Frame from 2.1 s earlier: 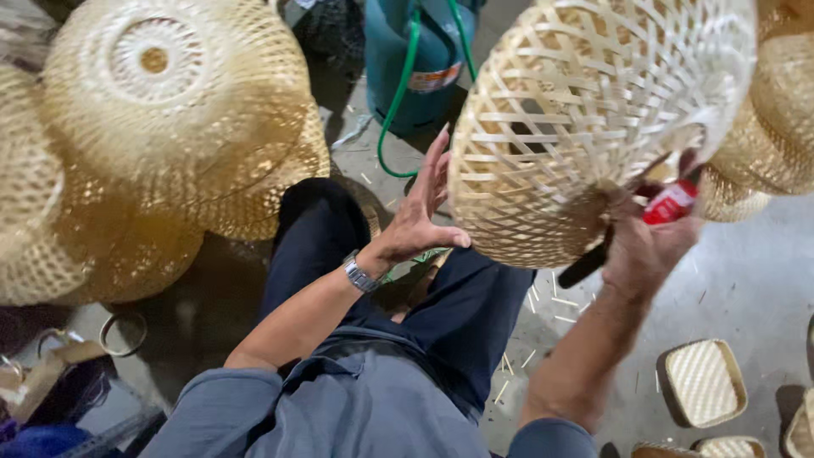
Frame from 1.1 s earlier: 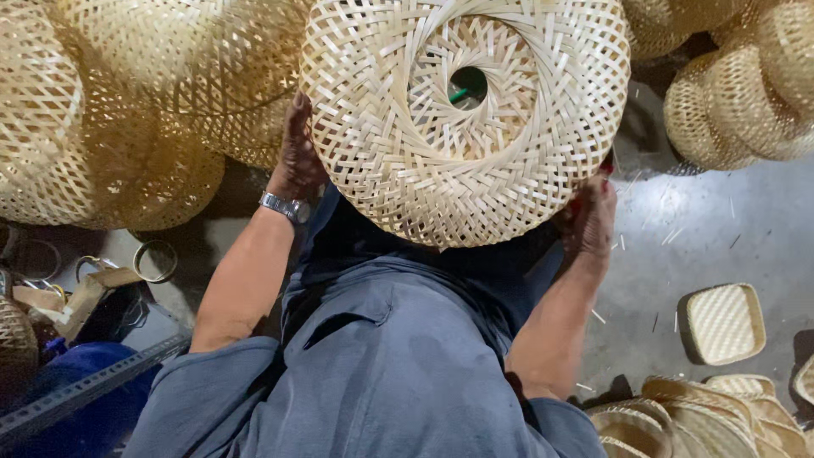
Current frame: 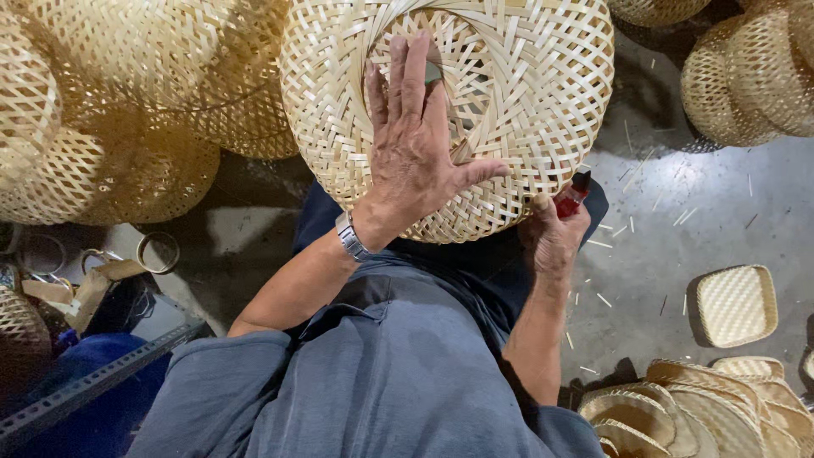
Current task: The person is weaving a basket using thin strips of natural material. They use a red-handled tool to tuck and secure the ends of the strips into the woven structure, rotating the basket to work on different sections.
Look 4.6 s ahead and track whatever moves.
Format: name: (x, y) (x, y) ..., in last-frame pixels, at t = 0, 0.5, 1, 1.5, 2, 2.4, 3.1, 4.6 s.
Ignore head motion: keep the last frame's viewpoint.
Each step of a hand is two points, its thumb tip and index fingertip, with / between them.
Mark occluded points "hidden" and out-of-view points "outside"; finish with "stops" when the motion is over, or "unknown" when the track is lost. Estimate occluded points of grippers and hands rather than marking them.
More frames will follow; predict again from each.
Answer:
round woven bamboo basket: (448, 87) (441, 83) (444, 78) (443, 77) (445, 77) (445, 82) (519, 65) (509, 77)
red-handled tool: (568, 202) (566, 198) (567, 200) (564, 199) (564, 199) (563, 209) (556, 237) (558, 220)
left hand: (508, 170)/(439, 76) (500, 164)/(440, 76) (418, 91)/outside (413, 93)/(320, 6) (407, 99)/(317, 5) (448, 128)/(392, 54) (476, 98)/(448, 74) (449, 18)/(450, 26)
right hand: (539, 194)/(545, 175) (537, 191)/(541, 175) (542, 192)/(544, 177) (538, 191)/(539, 179) (537, 192)/(538, 182) (535, 201)/(544, 178) (508, 218)/(600, 185) (575, 180)/(618, 132)

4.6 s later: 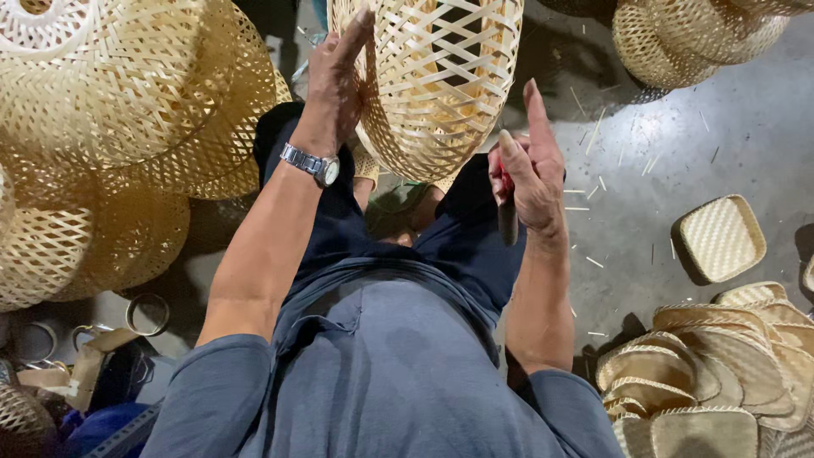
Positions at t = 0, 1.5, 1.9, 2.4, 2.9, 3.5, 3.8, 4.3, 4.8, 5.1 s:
round woven bamboo basket: (430, 64) (435, 56) (445, 45) (438, 57) (451, 66) (451, 58) (461, 56) (463, 58) (431, 56) (419, 48)
red-handled tool: (506, 178) (532, 151) (519, 170) (529, 142) (521, 140) (549, 150) (519, 160) (526, 174) (487, 188) (529, 154)
left hand: (357, 26)/(363, 33) (365, 15)/(350, 57) (383, 9)/(375, 19) (377, 31)/(391, 52) (377, 41)/(378, 64) (376, 32)/(375, 31) (409, 56)/(400, 26) (389, 37)/(378, 11) (391, 21)/outside (405, 32)/outside
right hand: (507, 136)/(536, 83) (539, 123)/(512, 119) (529, 135)/(531, 96) (528, 132)/(547, 100) (497, 133)/(555, 79) (576, 101)/(546, 85) (541, 122)/(510, 135) (519, 149)/(508, 131) (482, 169)/(470, 162) (528, 131)/(510, 121)

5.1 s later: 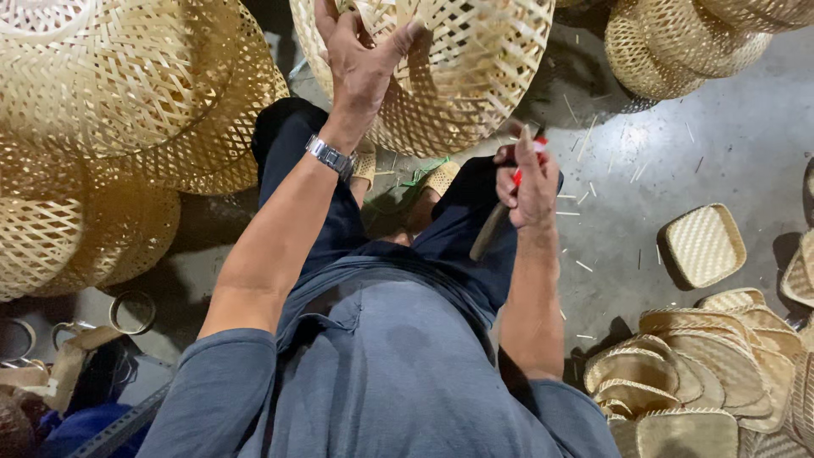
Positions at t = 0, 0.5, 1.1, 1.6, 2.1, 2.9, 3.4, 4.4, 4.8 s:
round woven bamboo basket: (426, 53) (437, 42) (473, 25) (449, 48) (400, 81) (401, 76) (442, 47) (458, 75) (451, 71)
red-handled tool: (528, 162) (506, 167) (437, 209) (554, 179) (524, 174) (522, 178) (508, 180) (506, 184) (499, 184)
left hand: (414, 37)/outside (452, 77)/(400, 26) (507, 132)/(445, 70) (435, 178)/(402, 90) (430, 198)/(391, 117) (448, 170)/(388, 118) (454, 111)/(382, 58) (420, 71)/(406, 60) (410, 66)/(394, 60)
right hand: (528, 140)/(511, 129) (548, 140)/(485, 142) (472, 155)/(445, 142) (595, 171)/(550, 148) (507, 175)/(503, 152) (503, 177)/(501, 164) (476, 170)/(507, 140) (462, 164)/(511, 133) (468, 168)/(505, 137)

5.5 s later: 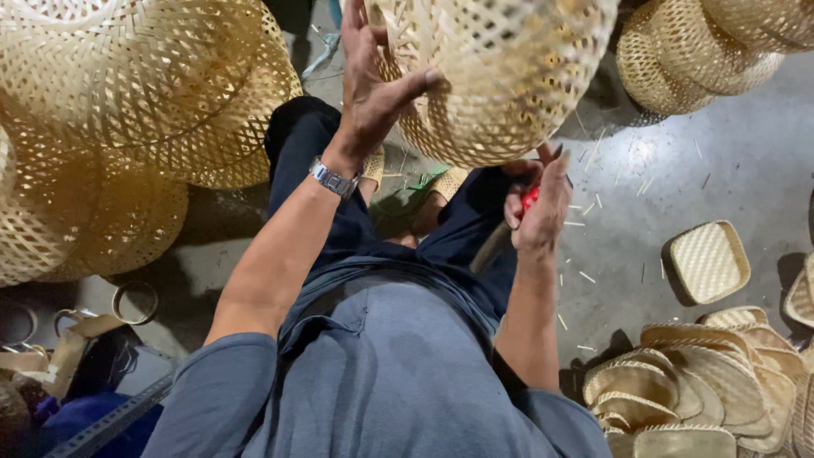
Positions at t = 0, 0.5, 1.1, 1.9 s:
round woven bamboo basket: (490, 61) (495, 64) (453, 51) (478, 61)
red-handled tool: (530, 198) (476, 192) (442, 205) (594, 151)
left hand: (439, 82)/(409, 44) (501, 113)/(444, 17) (461, 108)/(407, 57) (470, 145)/(421, 81)
right hand: (572, 164)/(536, 141) (512, 146)/(472, 169) (448, 176)/(432, 178) (567, 149)/(618, 80)

